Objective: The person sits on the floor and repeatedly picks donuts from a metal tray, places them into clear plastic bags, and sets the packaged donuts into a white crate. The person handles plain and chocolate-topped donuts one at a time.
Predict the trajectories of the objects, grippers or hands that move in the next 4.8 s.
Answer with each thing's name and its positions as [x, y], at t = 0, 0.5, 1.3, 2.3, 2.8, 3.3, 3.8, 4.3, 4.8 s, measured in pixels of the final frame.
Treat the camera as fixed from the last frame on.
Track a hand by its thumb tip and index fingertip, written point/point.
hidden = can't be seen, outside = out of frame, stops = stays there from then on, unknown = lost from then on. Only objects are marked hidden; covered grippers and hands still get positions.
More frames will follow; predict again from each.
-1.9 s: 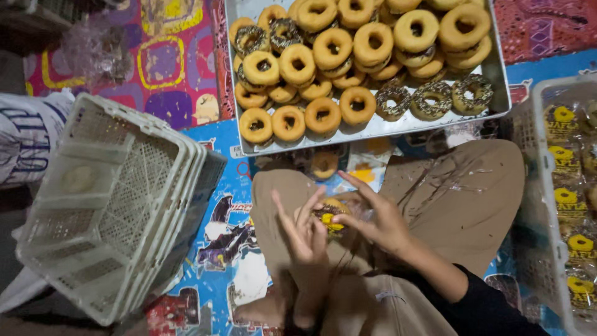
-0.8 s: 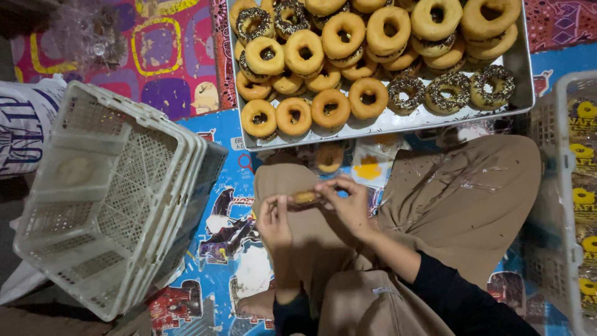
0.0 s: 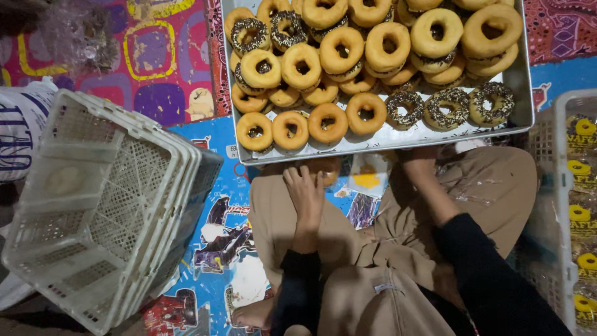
chocolate-topped ring donut: [366, 114] [366, 114] [366, 114] [369, 103] [367, 142] [338, 195] [351, 201] [389, 275] [365, 247]
clear plastic bag with yellow logo: hidden [385, 212] [394, 190] [312, 189] [315, 185] [326, 189] [347, 197] [388, 274] [365, 246]
left hand: [320, 176]/[308, 172] [359, 186]/[376, 182] [410, 237]/[424, 229] [294, 187]/[300, 183] [294, 183]/[305, 170] [312, 190]/[323, 162] [345, 201]/[369, 177] [383, 248]/[388, 245] [374, 266]/[373, 256]
right hand: [393, 146]/[404, 131] [405, 210]/[408, 196] [399, 213]/[392, 200] [351, 104]/[394, 99] [371, 160]/[384, 132] [358, 227]/[361, 195] [374, 256]/[368, 255] [380, 249]/[389, 236] [388, 259]/[377, 240]

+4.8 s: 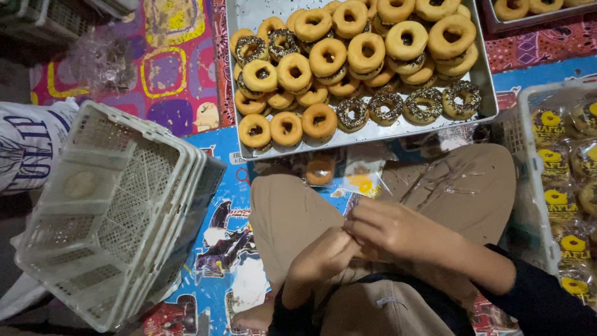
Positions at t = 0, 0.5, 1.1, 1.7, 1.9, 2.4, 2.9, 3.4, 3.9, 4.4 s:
donut packed in clear bag: hidden hidden hidden hidden hidden hidden [329, 170] [329, 170] [329, 179] [336, 188]
chocolate donut packed in clear bag: [319, 171] [319, 171] [319, 171] [319, 171] [319, 171] [317, 174] [362, 193] [452, 243] outside hidden
chocolate-topped ring donut: [348, 232] [329, 211] [329, 240] [303, 204] [305, 227] [366, 201] [382, 206] [448, 243] outside outside
clear plastic bag with yellow logo: [348, 230] [329, 210] [330, 241] [304, 204] [305, 230] [366, 203] [382, 208] [447, 243] outside outside
left hand: [358, 250]/[358, 244] [330, 228]/[299, 203] [297, 212]/[311, 220] [287, 206]/[284, 207] [289, 234]/[288, 234] [322, 194]/[322, 172] [344, 176]/[375, 181] [425, 222]/[446, 229] [334, 208]/[323, 183] [341, 204]/[331, 185]
right hand: [369, 241]/[359, 224] [341, 229]/[333, 194] [369, 226]/[365, 226] [326, 200]/[326, 203] [324, 231]/[325, 233] [362, 205]/[362, 194] [384, 205]/[385, 188] [440, 261]/[461, 213] outside outside

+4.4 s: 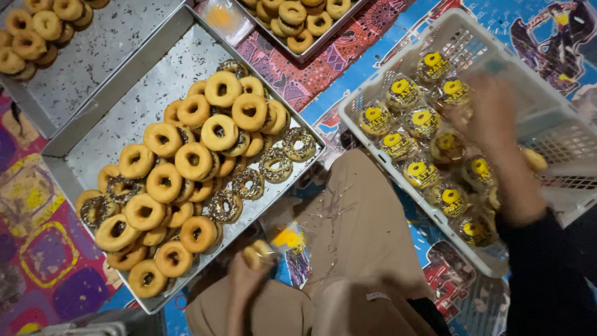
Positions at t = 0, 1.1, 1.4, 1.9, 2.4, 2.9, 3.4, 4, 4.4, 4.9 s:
chocolate-topped ring donut: [198, 234] [198, 234] [198, 234] [198, 234] [186, 234] [204, 306] [198, 333] outside outside [203, 331]
clear plastic bag with yellow logo: hidden hidden [258, 243] [253, 261] [209, 307] [201, 308] outside outside outside outside
left hand: [273, 264]/[256, 251] [269, 251]/[256, 246] [262, 248]/[246, 248] [278, 243]/[279, 236] [205, 299]/[206, 293] [199, 301]/[199, 286] outside/[184, 291] [250, 304]/[260, 284] [278, 311]/[285, 306] outside/[203, 317]
right hand: [448, 112]/[461, 82] [374, 168]/[373, 145] [269, 234]/[262, 229] [288, 250]/[275, 243] [200, 267]/[209, 237] [224, 314]/[208, 270] [233, 325]/[213, 307] [256, 314]/[241, 310] [258, 330]/[235, 327] [280, 241]/[269, 229]

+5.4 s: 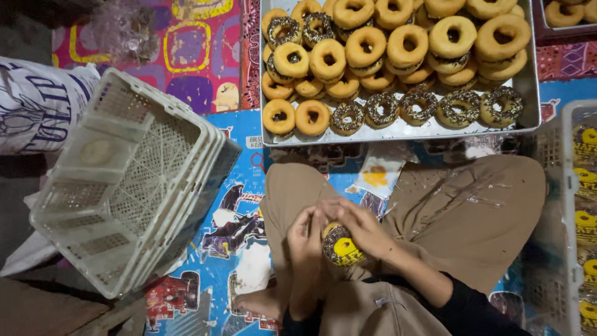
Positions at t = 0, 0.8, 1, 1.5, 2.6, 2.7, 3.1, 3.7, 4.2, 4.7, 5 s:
chocolate-topped ring donut: [342, 245] [294, 199] [321, 171] [342, 159] stops
chocolate-topped ring donut: [312, 118] [312, 118] [312, 118] [312, 118] [321, 194] [320, 189] [299, 173] [371, 246] [331, 223] [329, 239] [313, 210]
clear plastic bag with yellow logo: [343, 246] [296, 201] [320, 170] [342, 159] stops
clear plastic bag with yellow logo: hidden hidden [365, 177] [385, 157] [297, 176] [309, 186] [302, 175] [370, 245] [328, 217] [329, 239] [311, 211]
left hand: [317, 210]/[320, 204] [281, 208]/[281, 209] [308, 175]/[304, 179] [379, 168]/[378, 168] [278, 179]/[292, 159] [287, 182]/[299, 164] [302, 178]/[312, 151] [356, 223]/[365, 221] [312, 208]/[326, 204] [302, 223]/[310, 222] [288, 209]/[292, 209]
right hand: [334, 213]/[328, 199] [321, 206]/[324, 209] [369, 173]/[374, 164] [384, 182]/[385, 176] [324, 208]/[333, 170] [322, 206]/[329, 171] [330, 196]/[345, 180] [360, 224]/[352, 205] [432, 176]/[437, 174] [328, 217]/[325, 210] [330, 198]/[329, 198]

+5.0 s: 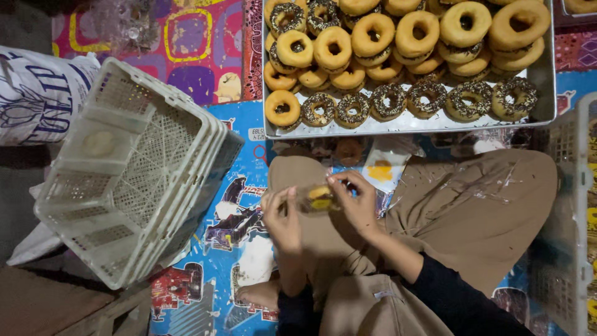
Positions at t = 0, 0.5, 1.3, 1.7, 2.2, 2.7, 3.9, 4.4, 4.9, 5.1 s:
chocolate-topped ring donut: [319, 197] [332, 168] [349, 151] stops
chocolate-topped ring donut: [282, 108] [282, 108] [282, 108] [282, 108] [271, 113] [326, 195] [386, 236] [331, 196] [342, 234] [343, 238]
clear plastic bag with yellow logo: [317, 198] [332, 171] [349, 151] stops
clear plastic bag with yellow logo: hidden [374, 175] [387, 167] [326, 181] [248, 187] [297, 171] [382, 232] [329, 194] [342, 234] [343, 238]
left hand: [294, 195]/[297, 195] [319, 174]/[315, 179] [412, 190]/[418, 179] [310, 175]/[327, 173] [243, 190]/[232, 182] [282, 169]/[284, 154] [373, 211]/[375, 212] [312, 200]/[309, 177] [316, 206]/[329, 202] [318, 202]/[325, 205]
right hand: [337, 186]/[335, 186] [379, 169]/[385, 167] [401, 195]/[397, 179] [325, 220]/[318, 193] [273, 125]/[287, 106] [335, 209]/[344, 182] [383, 218]/[372, 196] [422, 192]/[421, 183] [342, 219]/[338, 205] [342, 203]/[338, 210]

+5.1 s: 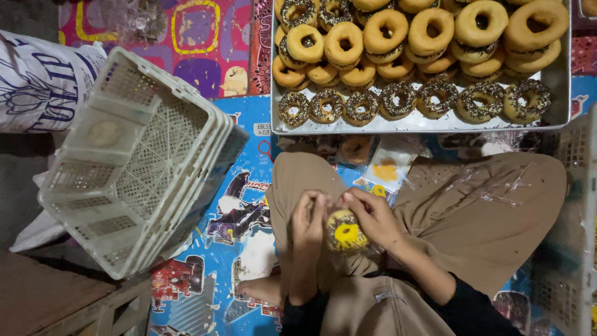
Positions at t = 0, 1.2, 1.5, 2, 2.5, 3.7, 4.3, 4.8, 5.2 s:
chocolate-topped ring donut: [346, 231] [362, 141] [370, 146] stops
chocolate sprinkle donut: [436, 98] [436, 98] [436, 98] [436, 98] [436, 98] [436, 98] [395, 171] [363, 178] [350, 173]
clear plastic bag with yellow logo: [346, 231] [363, 140] [370, 146] stops
clear plastic bag with yellow logo: [378, 191] [378, 191] [378, 191] [378, 190] [384, 191] [327, 160] [333, 155] [349, 171] [346, 170]
left hand: [321, 195]/[328, 198] [345, 154]/[335, 148] [364, 180]/[360, 175] [370, 185]/[368, 182] [380, 188]/[381, 187] [304, 149]/[311, 146] [314, 149]/[322, 139] [321, 152]/[322, 128] [339, 178]/[343, 133]
right hand: [345, 197]/[341, 204] [386, 184]/[394, 179] [394, 180]/[395, 177] [388, 182]/[404, 172] [385, 186]/[387, 176] [426, 118]/[457, 92] [410, 186]/[420, 154] [383, 197]/[392, 166] [367, 200]/[379, 170]

